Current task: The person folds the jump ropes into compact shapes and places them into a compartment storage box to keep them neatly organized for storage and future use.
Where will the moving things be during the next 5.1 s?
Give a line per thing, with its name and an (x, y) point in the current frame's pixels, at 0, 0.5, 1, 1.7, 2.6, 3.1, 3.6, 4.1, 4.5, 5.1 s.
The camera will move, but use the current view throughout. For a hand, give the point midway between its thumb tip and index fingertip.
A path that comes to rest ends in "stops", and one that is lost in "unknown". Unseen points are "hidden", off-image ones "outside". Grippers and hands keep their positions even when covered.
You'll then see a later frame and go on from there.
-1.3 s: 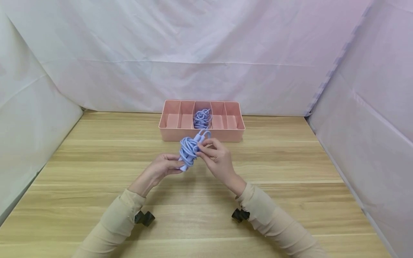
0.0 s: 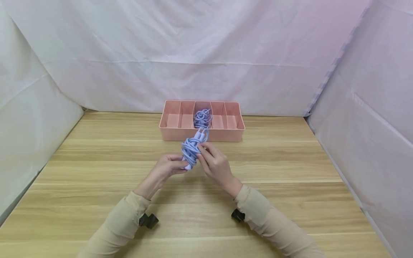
bundled light blue jump rope: (192, 148) (190, 146) (190, 146) (189, 144) (186, 141) (184, 139) (183, 138) (181, 137) (182, 136) (182, 131)
left hand: (188, 163) (186, 161) (188, 160) (185, 158) (185, 156) (182, 155) (184, 155) (184, 154) (182, 151) (184, 143)
right hand: (197, 150) (195, 151) (197, 148) (198, 144) (195, 145) (189, 152) (189, 150) (189, 149) (189, 152) (186, 151)

